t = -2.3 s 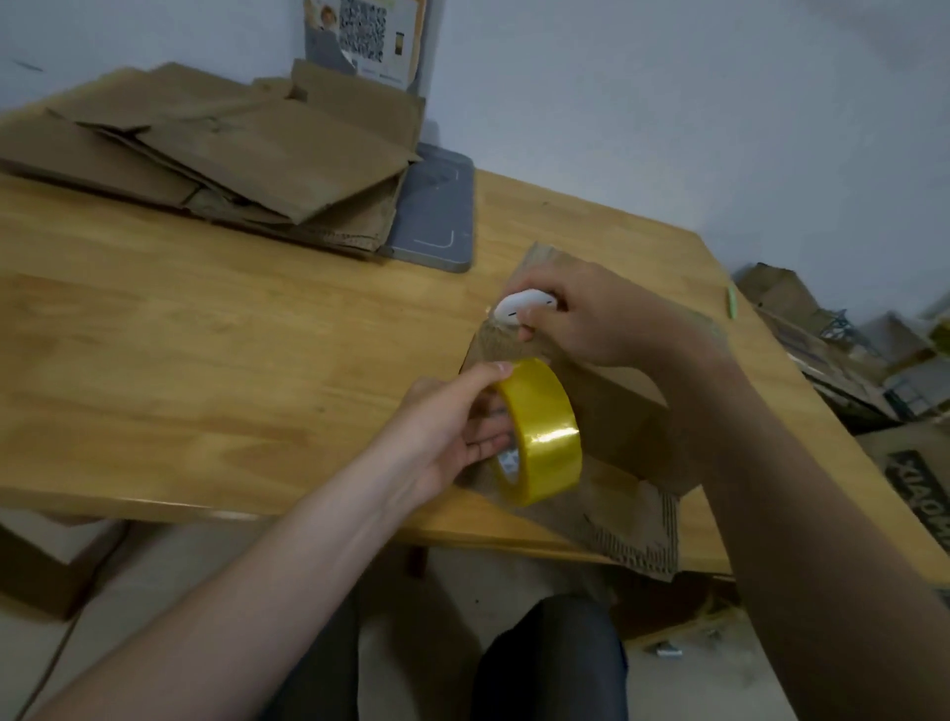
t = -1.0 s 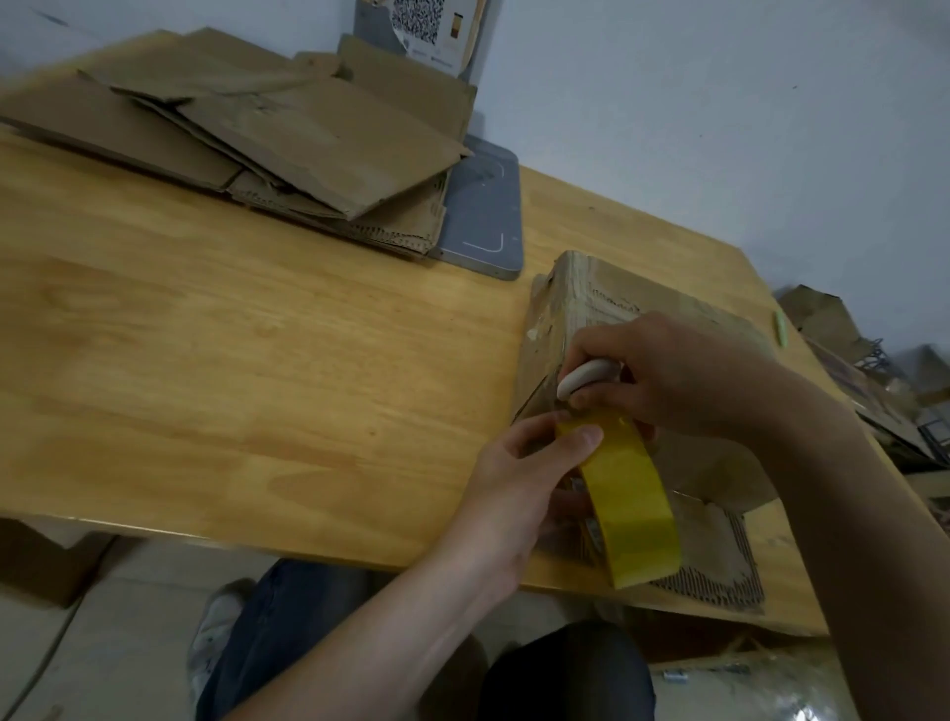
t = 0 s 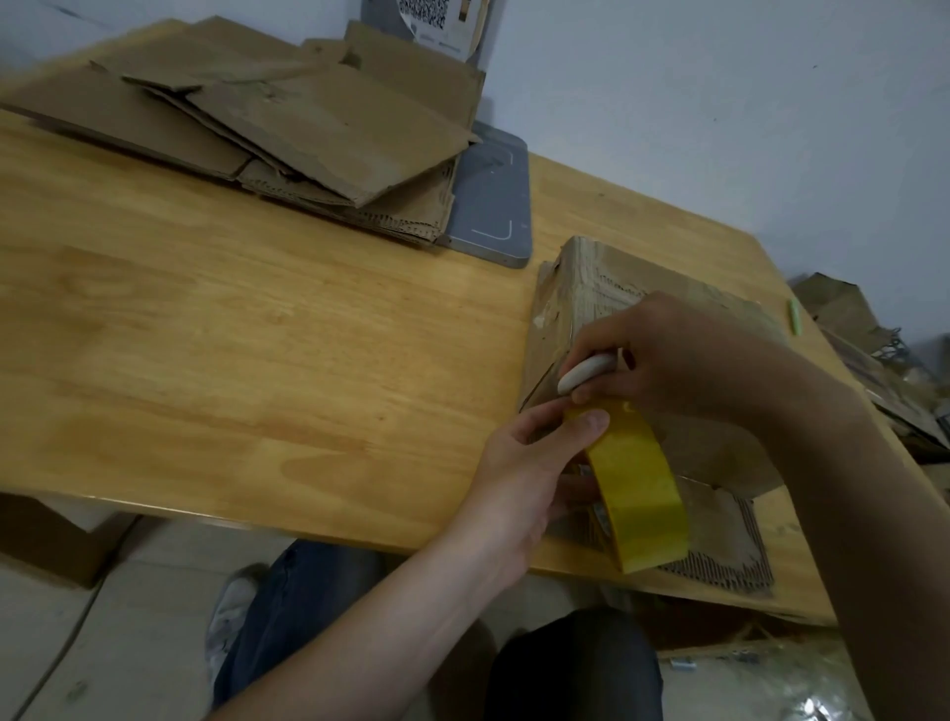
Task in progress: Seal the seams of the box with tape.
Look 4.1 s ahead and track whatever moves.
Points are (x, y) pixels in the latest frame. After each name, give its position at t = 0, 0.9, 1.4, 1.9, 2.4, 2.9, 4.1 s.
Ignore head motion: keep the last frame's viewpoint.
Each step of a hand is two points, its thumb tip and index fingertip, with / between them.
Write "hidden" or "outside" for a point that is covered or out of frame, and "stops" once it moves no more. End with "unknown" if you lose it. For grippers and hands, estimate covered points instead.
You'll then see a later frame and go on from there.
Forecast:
yellow tape roll: (631, 483) (631, 486) (634, 485) (639, 486) (639, 492) (617, 490) (420, 374)
small white round cutter: (586, 372) (615, 370) (631, 360) (586, 375) (632, 373) (625, 385) hidden
left hand: (607, 417)/(594, 400) (604, 417)/(587, 399) (605, 418)/(584, 400) (610, 419)/(586, 403) (613, 428)/(587, 405) (588, 433)/(567, 407) (445, 312)/(408, 266)
right hand: (572, 390)/(560, 380) (598, 396)/(584, 381) (612, 382)/(615, 373) (574, 398)/(555, 379) (614, 388)/(624, 388) (612, 404)/(602, 387) (507, 338)/(509, 316)

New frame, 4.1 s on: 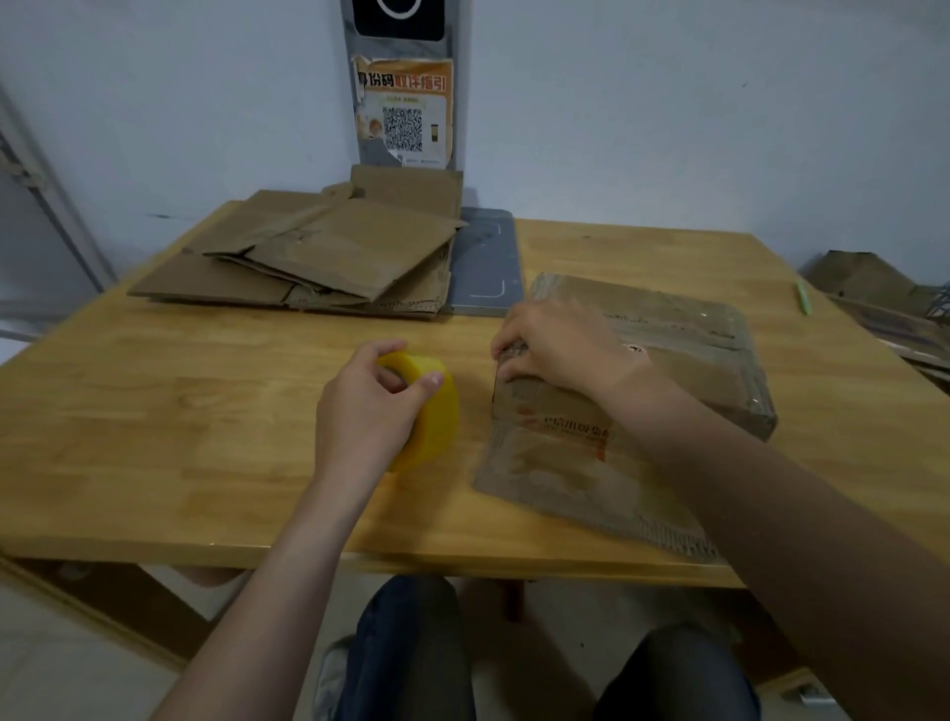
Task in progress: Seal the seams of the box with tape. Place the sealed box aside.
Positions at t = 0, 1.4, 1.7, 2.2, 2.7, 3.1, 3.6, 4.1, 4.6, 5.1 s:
yellow tape roll: (425, 413) (530, 451) (534, 458) (506, 483) (506, 478) (502, 460) (332, 414) (246, 425) stops
small white round cutter: hidden (671, 349) (671, 349) (671, 349) (671, 349) (671, 349) (671, 349) (671, 349) (697, 373) hidden
cardboard box with red print: (631, 394) (670, 386) (670, 386) (670, 386) (670, 386) (670, 386) (670, 386) (670, 386) (655, 389) (656, 383)
left hand: (432, 363)/(402, 336) (535, 425)/(527, 374) (530, 411)/(535, 378) (517, 418)/(525, 411) (518, 426)/(521, 405) (517, 430)/(520, 410) (341, 467)/(325, 417) (398, 439)/(382, 342) (629, 398)/(624, 344) (641, 378)/(620, 348)
right hand: (493, 374)/(493, 357) (537, 378)/(533, 382) (548, 380)/(547, 380) (557, 428)/(536, 422) (543, 420)/(539, 406) (520, 437)/(523, 404) (410, 462)/(426, 387) (466, 427)/(473, 364) (679, 374)/(662, 370) (845, 434)/(834, 418)

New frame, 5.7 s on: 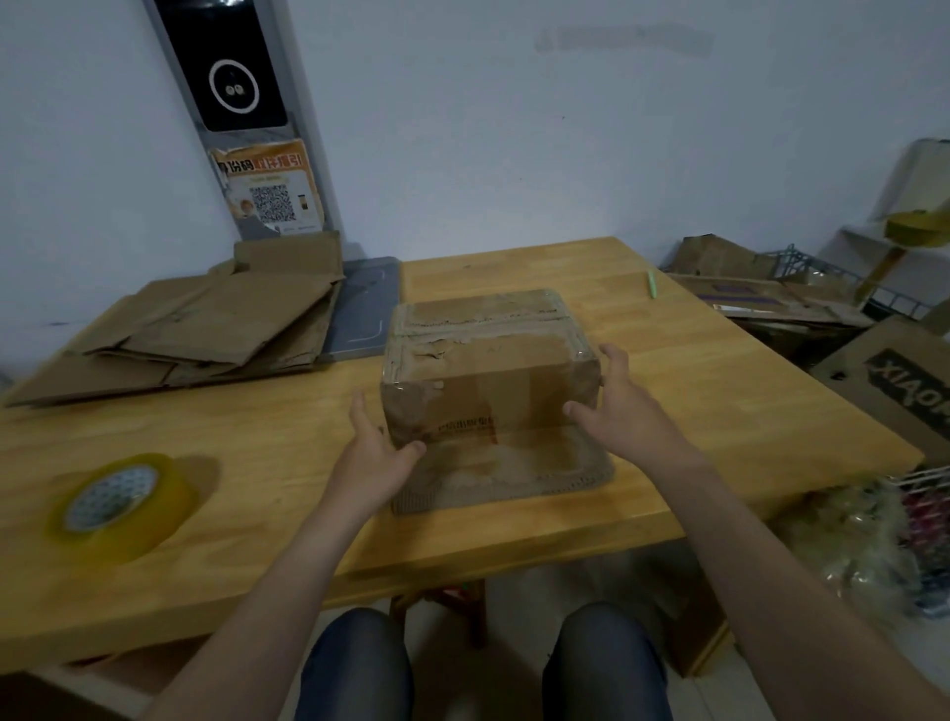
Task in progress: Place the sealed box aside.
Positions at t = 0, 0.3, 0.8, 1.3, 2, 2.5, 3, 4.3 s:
cardboard box with red print: (491, 389) (489, 389) (445, 318) (424, 273) (438, 321) (432, 326) (432, 305) (451, 322)
left hand: (425, 434)/(354, 384) (408, 403)/(363, 348) (348, 358)/(318, 261) (310, 262)/(242, 210) (345, 290)/(351, 300) (325, 340)/(307, 345) (274, 286)/(305, 291) (370, 363)/(372, 321)
right hand: (564, 402)/(598, 340) (531, 385)/(579, 317) (512, 338)/(519, 207) (477, 237)/(491, 179) (478, 303)/(479, 292) (496, 329)/(524, 315) (540, 246)/(511, 235) (466, 363)/(485, 308)

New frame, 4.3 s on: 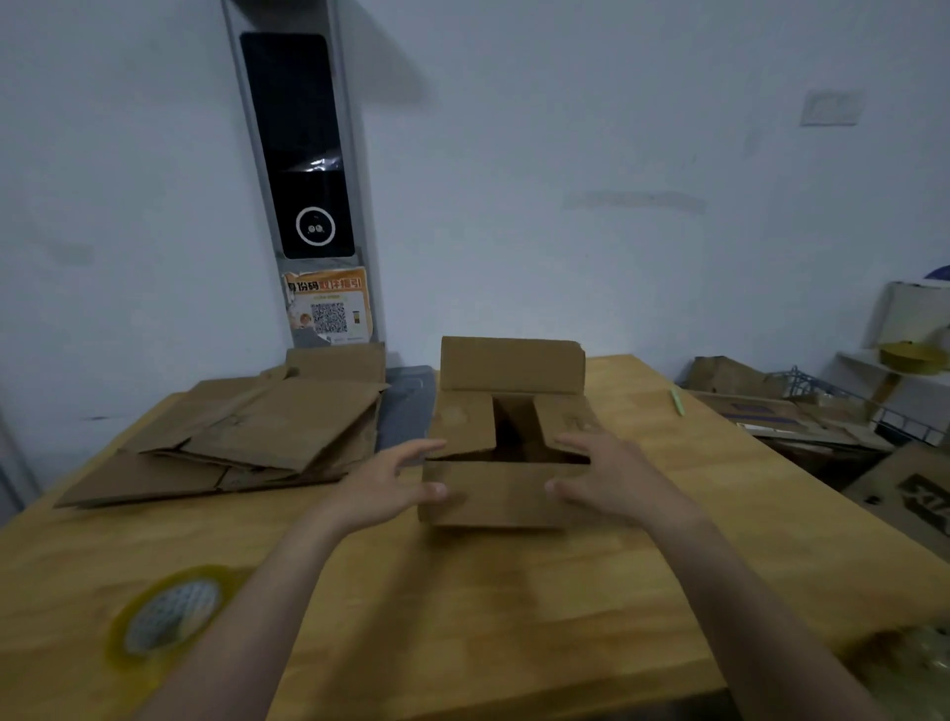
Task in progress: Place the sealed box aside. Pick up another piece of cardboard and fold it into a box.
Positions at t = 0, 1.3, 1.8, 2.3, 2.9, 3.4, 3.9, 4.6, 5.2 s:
cardboard box with red print: (509, 439) (571, 365) (571, 348) stops
plain narrow cardboard box: (275, 424) (275, 424) (275, 424) (299, 423) (309, 426) (386, 424) (446, 408) (454, 435) (456, 446)
left hand: (452, 482)/(451, 439) (543, 401)/(536, 378) (456, 404)/(451, 369) (306, 482)/(293, 442) (312, 447)/(330, 438) (385, 406)/(369, 401) (408, 324)/(411, 358) (417, 359)/(404, 349) (402, 327)/(401, 345)
right hand: (542, 484)/(552, 431) (571, 409)/(583, 379) (503, 403)/(515, 368) (358, 431)/(367, 399) (349, 452)/(346, 422) (436, 421)/(445, 422) (446, 336)/(458, 346) (489, 356)/(494, 317) (512, 362)/(484, 352)

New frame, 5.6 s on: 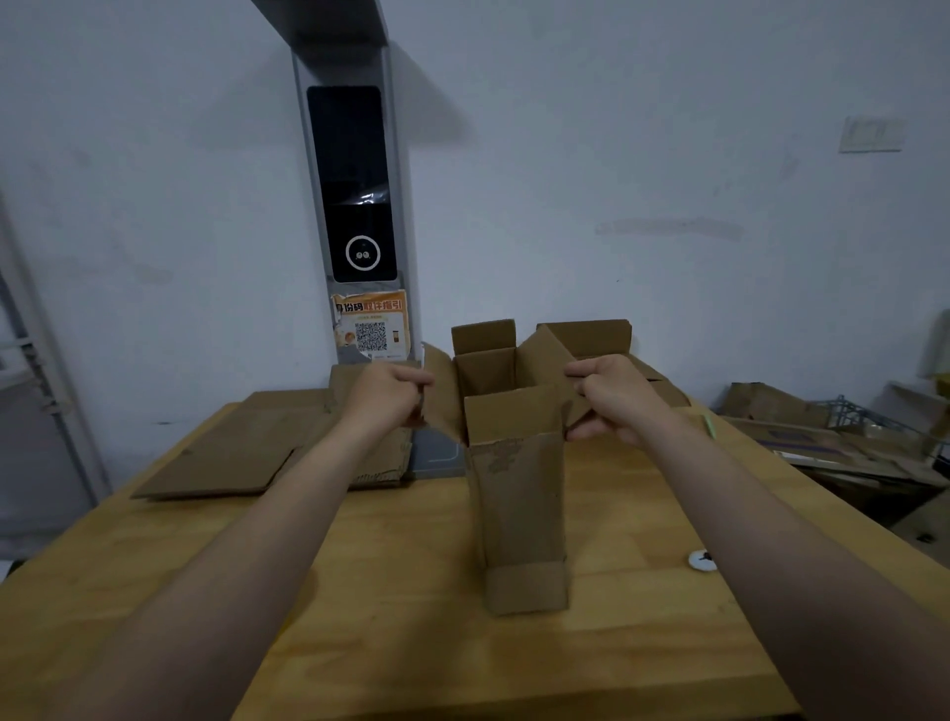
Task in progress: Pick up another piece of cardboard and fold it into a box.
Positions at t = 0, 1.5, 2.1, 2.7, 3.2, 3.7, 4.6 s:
plain narrow cardboard box: (508, 461) (534, 483) (544, 475) (530, 470) (470, 500) (469, 492) (461, 483)
left hand: (407, 388)/(433, 378) (490, 438)/(499, 437) (424, 394)/(413, 390) (437, 398)/(426, 395) (378, 458)/(340, 430) (383, 467)/(385, 452) (386, 471)/(380, 452)
right hand: (581, 391)/(565, 371) (578, 447)/(584, 432) (539, 442)/(584, 432) (555, 443)/(588, 425) (540, 463)/(542, 435) (524, 455)/(548, 418) (530, 464)/(538, 434)

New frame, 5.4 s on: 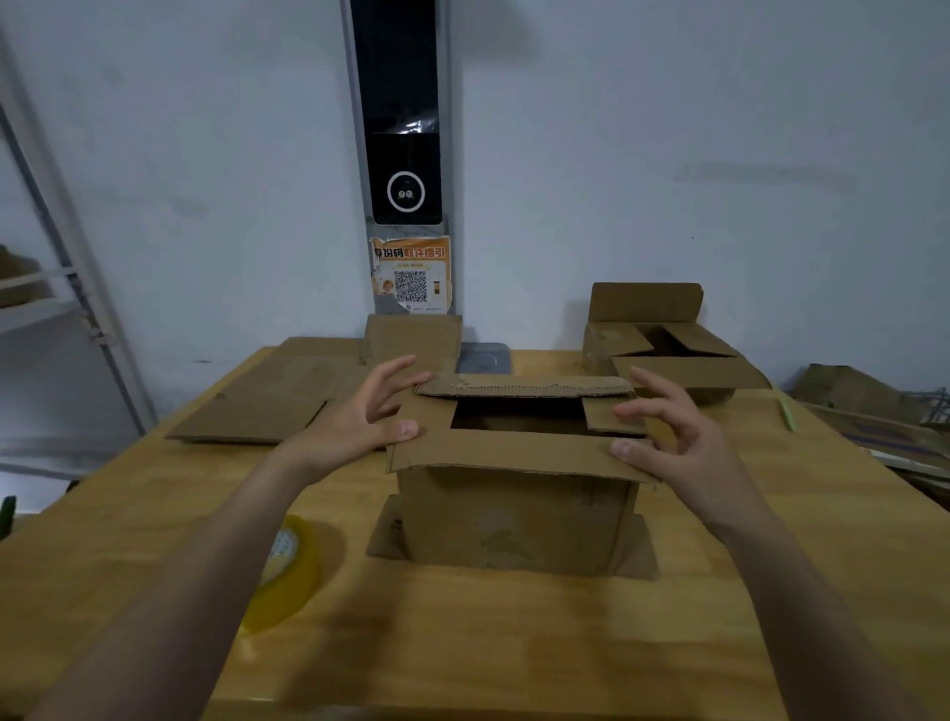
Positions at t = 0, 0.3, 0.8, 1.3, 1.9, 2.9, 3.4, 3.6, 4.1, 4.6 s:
yellow tape roll: (282, 571) (282, 571) (282, 571) (282, 571) (282, 571) (282, 571) (282, 571) (282, 571) (282, 571) (238, 571)
plain narrow cardboard box: (517, 476) (515, 477) (508, 480) (508, 484) (513, 471) (541, 493) (548, 498) (544, 495) stops
left hand: (431, 428)/(422, 361) (435, 426)/(429, 370) (399, 471)/(429, 380) (424, 484)/(419, 378) (417, 398)/(406, 375) (453, 402)/(427, 373) (469, 403)/(474, 389) (466, 405)/(473, 395) (427, 415)/(430, 393) (299, 570)/(300, 485)
right hand: (612, 446)/(607, 417) (630, 452)/(640, 389) (626, 452)/(662, 397) (634, 455)/(660, 409) (623, 423)/(694, 388) (640, 409)/(631, 401) (644, 409)/(640, 409) (631, 403)/(629, 407) (506, 419)/(502, 418) (503, 419)/(503, 418)

